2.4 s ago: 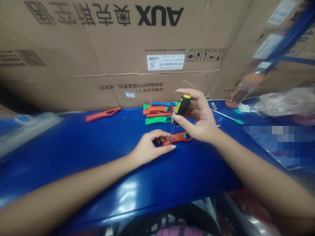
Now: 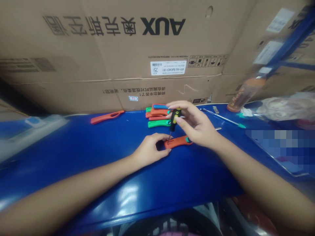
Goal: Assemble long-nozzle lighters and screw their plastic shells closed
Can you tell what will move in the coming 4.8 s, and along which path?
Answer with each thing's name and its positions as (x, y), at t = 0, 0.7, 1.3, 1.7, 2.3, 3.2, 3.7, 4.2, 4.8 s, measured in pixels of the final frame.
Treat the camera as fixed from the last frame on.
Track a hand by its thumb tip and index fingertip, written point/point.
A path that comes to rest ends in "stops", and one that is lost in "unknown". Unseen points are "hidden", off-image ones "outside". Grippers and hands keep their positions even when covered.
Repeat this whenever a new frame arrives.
black and yellow screwdriver: (174, 120) (169, 123) (168, 124) (167, 124) (168, 122) (166, 123) (166, 123) (164, 124) (169, 126)
right hand: (174, 122)/(170, 112) (171, 116)/(160, 115) (168, 117)/(160, 110) (167, 117)/(155, 113) (166, 125)/(159, 115) (170, 117)/(159, 109) (163, 126)/(159, 115) (167, 123)/(155, 109) (168, 122)/(161, 114)

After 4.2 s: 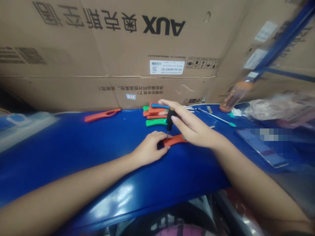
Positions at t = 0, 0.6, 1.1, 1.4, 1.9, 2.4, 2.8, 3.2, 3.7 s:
black and yellow screwdriver: (170, 121) (173, 123) (171, 123) (171, 125) (194, 106) (211, 125) (204, 117) stops
orange long-nozzle lighter: (178, 139) (179, 138) (180, 138) (179, 138) (180, 139) (169, 142) (170, 142) (170, 140) (167, 102)
left hand: (169, 146)/(175, 140) (170, 147)/(175, 140) (170, 147)/(175, 140) (170, 147)/(173, 139) (166, 147)/(171, 134) (151, 144)/(153, 142) (155, 143)/(156, 142) (157, 143)/(157, 143) (153, 103)/(156, 102)
right hand: (170, 121)/(158, 106) (171, 119)/(163, 111) (173, 120)/(158, 115) (172, 124)/(162, 122) (195, 100)/(194, 97) (211, 127)/(207, 124) (183, 141)/(183, 141) (181, 138)/(183, 138) (191, 121)/(189, 110)

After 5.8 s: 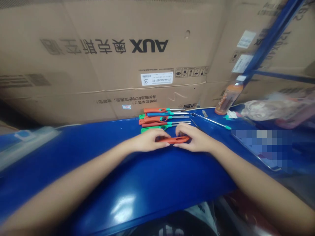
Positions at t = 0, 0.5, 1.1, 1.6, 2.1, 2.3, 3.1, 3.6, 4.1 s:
orange lighter shell half: (173, 141) (172, 143) (176, 151) (174, 152) (174, 148) (173, 147) (174, 146) (176, 146) (171, 148)
orange lighter shell half: (173, 139) (172, 140) (169, 137) (170, 137) (171, 138) (171, 137) (171, 137) (171, 136) (166, 136)
metal nozzle tube with teal tip and wires: (212, 121) (212, 121) (212, 121) (212, 121) (212, 121) (212, 121) (212, 121) (207, 119) (196, 118)
left hand: (169, 145)/(172, 141) (170, 146)/(172, 137) (168, 140)/(167, 130) (168, 148)/(174, 141) (167, 149)/(173, 142) (166, 146)/(170, 141) (166, 144)/(170, 140) (169, 150)/(172, 143) (161, 149)/(164, 145)
right hand: (176, 146)/(178, 138) (177, 141)/(185, 142) (180, 143)/(182, 144) (181, 142)/(177, 141) (181, 142)/(178, 141) (181, 142)/(178, 141) (180, 138)/(177, 137) (211, 122)/(211, 121) (194, 123)/(197, 120)

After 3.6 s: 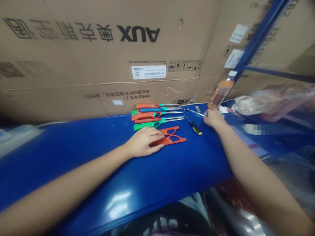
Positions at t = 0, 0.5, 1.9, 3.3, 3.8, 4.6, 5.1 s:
orange lighter shell half: (169, 141) (162, 143) stops
orange lighter shell half: (165, 132) (159, 133) stops
metal nozzle tube with teal tip and wires: (200, 114) (189, 113) (184, 138) (183, 142) (181, 142) (182, 140) (184, 140)
left hand: (163, 146)/(165, 139) (154, 145)/(158, 141) (156, 143)/(156, 142) (157, 142)/(161, 139) (158, 142)/(162, 140) (158, 148)/(160, 141) (158, 148)/(160, 143)
right hand: (204, 118)/(204, 116) (187, 118)/(190, 116) (180, 139)/(175, 139) (179, 142)/(172, 145) (180, 141)/(173, 144) (178, 140)/(176, 140) (178, 141)/(176, 143)

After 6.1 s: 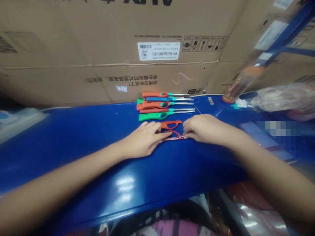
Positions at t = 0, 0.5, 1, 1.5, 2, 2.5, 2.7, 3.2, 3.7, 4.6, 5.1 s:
metal nozzle tube with teal tip and wires: (187, 138) (198, 137) (199, 137) (190, 138) (192, 138) (188, 138) (187, 137) (179, 139) (178, 139) stops
left hand: (163, 140)/(173, 134) (161, 140)/(165, 135) (162, 139)/(165, 136) (161, 141)/(164, 135) (162, 141)/(163, 136) (162, 141)/(164, 138) (161, 140)/(162, 137) (161, 142)/(163, 137) (161, 144)/(164, 143) stops
right hand: (188, 134)/(187, 139) (184, 139)/(187, 137) (183, 141)/(187, 136) (169, 133)/(177, 133) (168, 136)/(176, 133) (168, 136)/(178, 133) (170, 133)/(174, 128) (177, 141)/(176, 142) (171, 142)/(177, 143) (172, 141)/(173, 144) (172, 141)/(172, 143)

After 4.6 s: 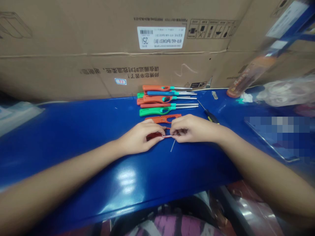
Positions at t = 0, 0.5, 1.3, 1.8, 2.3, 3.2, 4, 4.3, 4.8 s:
orange lighter shell half: (165, 135) (166, 135) (165, 134) (166, 135) (165, 135) (167, 136) (165, 137) (162, 143) (164, 138)

